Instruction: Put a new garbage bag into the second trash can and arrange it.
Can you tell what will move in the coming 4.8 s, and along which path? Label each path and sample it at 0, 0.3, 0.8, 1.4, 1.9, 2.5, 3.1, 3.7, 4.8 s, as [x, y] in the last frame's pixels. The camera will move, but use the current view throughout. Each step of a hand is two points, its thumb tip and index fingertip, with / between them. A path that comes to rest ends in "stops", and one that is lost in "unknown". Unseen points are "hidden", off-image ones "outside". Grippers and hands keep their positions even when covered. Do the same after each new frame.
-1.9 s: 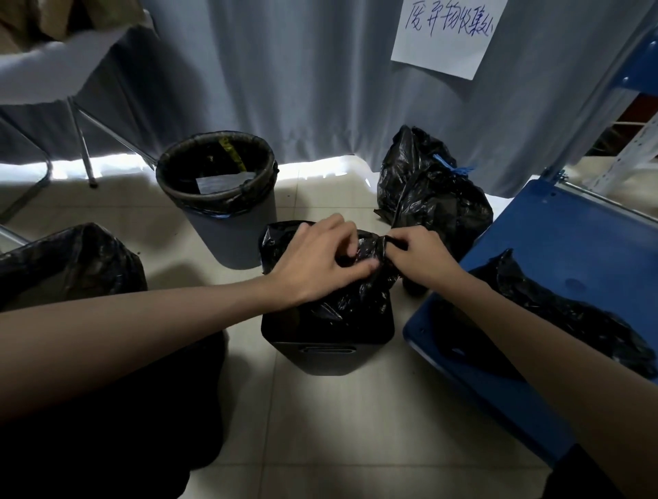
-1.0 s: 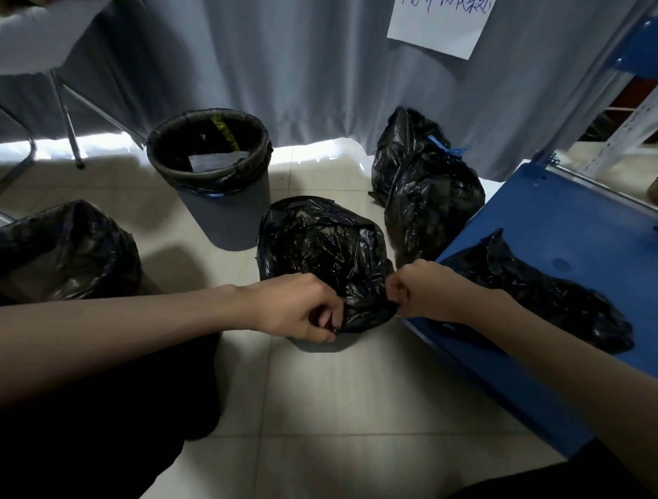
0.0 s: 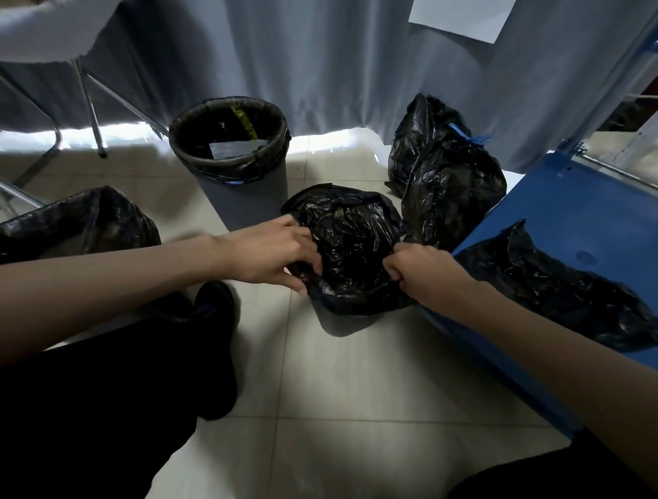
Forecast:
dark square trash can: [344, 319] [346, 317] [348, 319] [361, 333] stops
new black garbage bag: [347, 249] [352, 246] [348, 250] [356, 257] [367, 272] [374, 268] [378, 271] [381, 284] [378, 288]
left hand: [311, 294]/[320, 274] [295, 279]/[310, 262] [311, 270]/[296, 264] [303, 229]/[301, 222] [337, 213]/[335, 207] [365, 187]/[362, 195] [340, 198]/[343, 192] [310, 226]/[326, 230] [313, 289]/[307, 295]
right hand: [412, 272]/[404, 278] [425, 259]/[412, 260] [406, 255]/[398, 262] [378, 296]/[381, 307] [400, 216]/[406, 197] [406, 204]/[405, 201] [425, 198]/[415, 199] [439, 228]/[437, 233] [432, 302]/[447, 288]

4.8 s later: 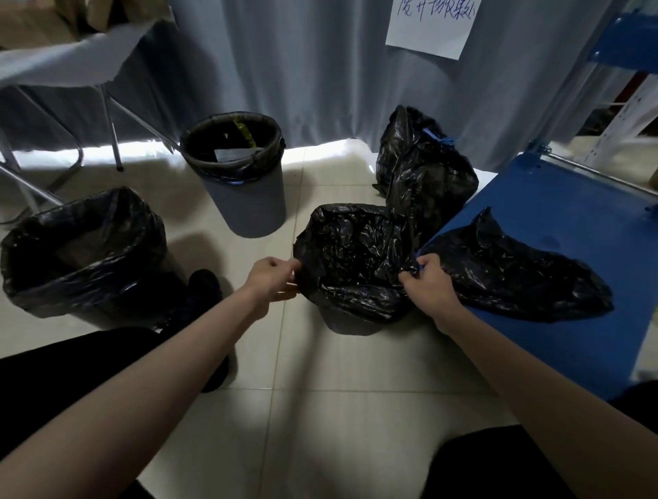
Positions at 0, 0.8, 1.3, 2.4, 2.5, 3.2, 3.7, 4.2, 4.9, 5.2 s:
dark square trash can: [352, 320] [352, 320] [352, 320] [313, 313] [312, 318] [316, 321] [310, 323] [325, 310] stops
new black garbage bag: [356, 261] [355, 251] [347, 245] [329, 250] [330, 254] [317, 250] [308, 252] [326, 241] stops
left hand: [300, 263]/[295, 269] [297, 271]/[297, 270] [283, 259]/[280, 257] [329, 296]/[328, 286] [336, 306]/[324, 275] [318, 288]/[334, 283] [353, 287]/[340, 285] [351, 283]/[337, 258] [350, 270]/[352, 267] [347, 271]/[352, 269]
right hand: [402, 271]/[416, 261] [414, 267]/[415, 250] [402, 261]/[407, 250] [382, 294]/[377, 295] [375, 276]/[366, 281] [382, 288]/[376, 289] [354, 290]/[350, 288] [370, 270]/[365, 273] [371, 252]/[365, 250] [388, 299]/[385, 304]

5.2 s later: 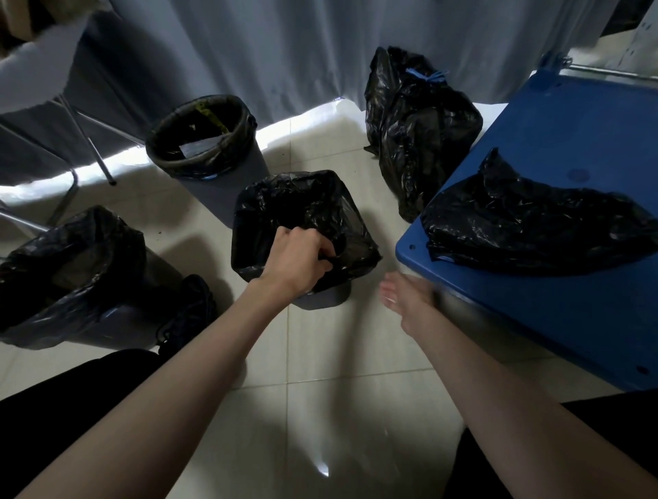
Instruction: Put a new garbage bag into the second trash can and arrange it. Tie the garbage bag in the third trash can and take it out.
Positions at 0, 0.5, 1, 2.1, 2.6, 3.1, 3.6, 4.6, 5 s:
dark square trash can: [323, 294] [319, 300] [322, 301] [334, 302] [340, 299] [333, 303] [305, 303] [212, 299] [201, 300]
new black garbage bag: [303, 221] [303, 234] [304, 233] [321, 239] [323, 235] [315, 239] [283, 238] [170, 241] [173, 249]
left hand: [331, 256]/[337, 252] [310, 298]/[312, 274] [330, 262]/[337, 248] [317, 255]/[306, 258] [305, 255]/[298, 229] [298, 282]/[288, 281] [235, 282]/[242, 284] [164, 289]/[121, 263] [174, 193]/[148, 173]
right hand: [389, 275]/[388, 280] [371, 266]/[372, 263] [373, 267]/[369, 265] [348, 218]/[337, 191] [328, 224]/[333, 218] [350, 224]/[352, 216] [318, 250]/[318, 238] [196, 277]/[184, 240] [235, 184]/[230, 158]

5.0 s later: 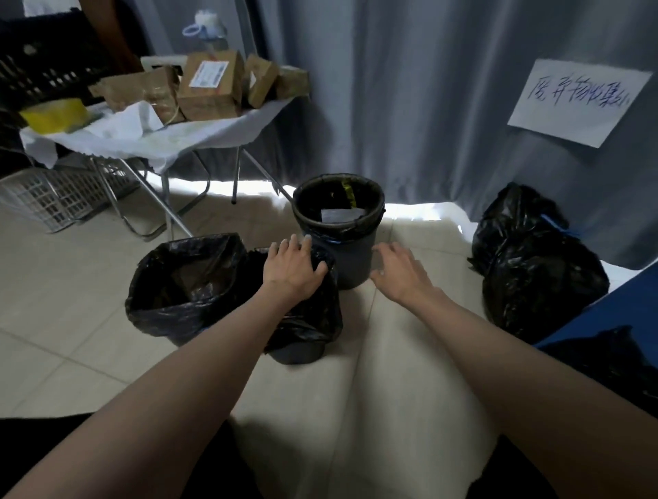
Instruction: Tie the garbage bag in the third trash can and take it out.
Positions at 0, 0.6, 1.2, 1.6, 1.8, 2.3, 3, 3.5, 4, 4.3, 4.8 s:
round grey trash can: [347, 252] [344, 253] [387, 284] [418, 347] [418, 367] [423, 379] [428, 380] [431, 382] [426, 402] [432, 409] [433, 408]
filled black garbage bag with blue drawstring: [338, 206] [339, 204] [393, 228] [434, 283] [435, 302] [443, 312] [444, 303] [441, 303] [447, 330] [448, 323] [448, 335]
left hand: [324, 259]/[307, 234] [317, 208]/[298, 192] [364, 231]/[345, 211] [396, 284]/[377, 250] [395, 303]/[377, 266] [395, 306]/[384, 272] [487, 361]/[472, 354] [483, 358]/[476, 359] [457, 374]/[458, 369] [500, 383]/[522, 367] [494, 334]/[494, 334]
right hand: [375, 270]/[375, 246] [364, 203]/[378, 192] [425, 241]/[442, 229] [472, 306]/[501, 292] [478, 331]/[508, 318] [500, 327]/[519, 331] [509, 362]/[507, 353] [509, 325]/[506, 332] [529, 322]/[536, 342] [538, 332]/[540, 333] [515, 289]/[522, 314]

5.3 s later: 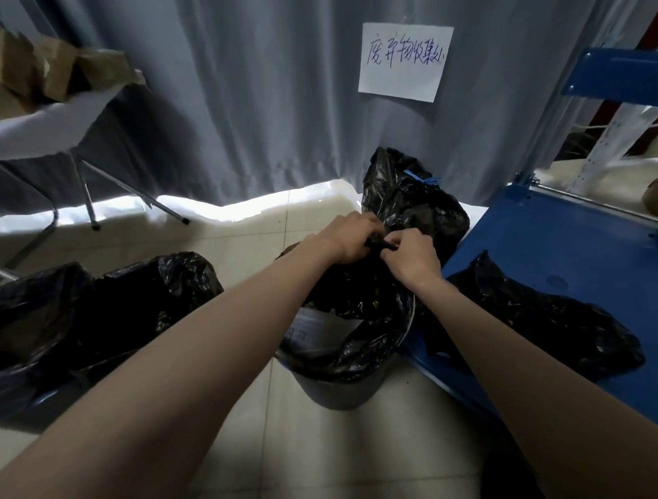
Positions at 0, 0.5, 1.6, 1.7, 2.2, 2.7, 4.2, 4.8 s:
filled black garbage bag with blue drawstring: [344, 309] [337, 306] [335, 306] [335, 307] [334, 301] [334, 296] [320, 306] [321, 304]
left hand: [366, 248]/[382, 235] [310, 228]/[313, 220] [322, 228]/[325, 225] [321, 233]/[326, 221] [302, 224]/[293, 204] [266, 230]/[268, 226] [279, 358]/[291, 353] [301, 336]/[308, 325]
right hand: [384, 250]/[377, 249] [414, 258]/[402, 256] [400, 251]/[390, 245] [400, 252]/[391, 248] [401, 255]/[401, 249] [424, 272]/[422, 269] [372, 368]/[357, 353] [343, 367]/[346, 338]

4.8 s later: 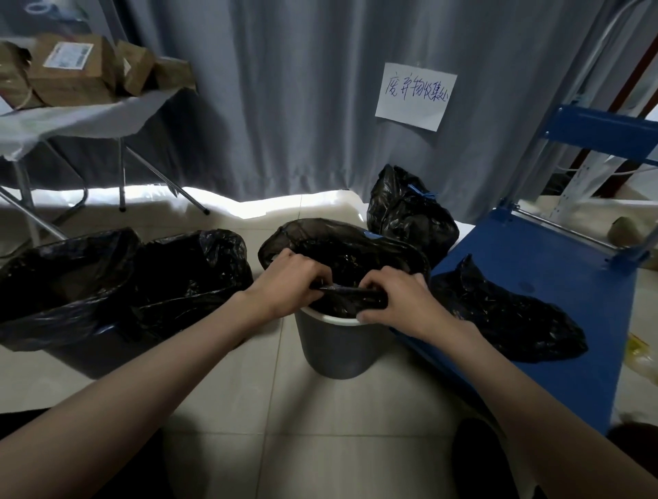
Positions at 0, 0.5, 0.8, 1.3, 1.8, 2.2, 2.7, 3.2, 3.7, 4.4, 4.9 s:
left hand: [326, 289]/[331, 282] [328, 239]/[316, 244] [337, 244]/[331, 243] [355, 238]/[369, 208] [340, 202]/[341, 202] [341, 208]/[343, 209] [357, 212]/[359, 209] [364, 210]/[365, 210] [379, 179]/[378, 178] [356, 224]/[361, 197] [348, 233]/[351, 228]
right hand: [357, 311]/[360, 292] [372, 279]/[387, 287] [389, 245]/[390, 258] [395, 249]/[406, 228] [404, 220]/[403, 217] [379, 218]/[379, 218] [366, 220]/[367, 221] [369, 220]/[371, 220] [367, 211]/[370, 209] [360, 201]/[362, 208] [377, 197]/[376, 206]

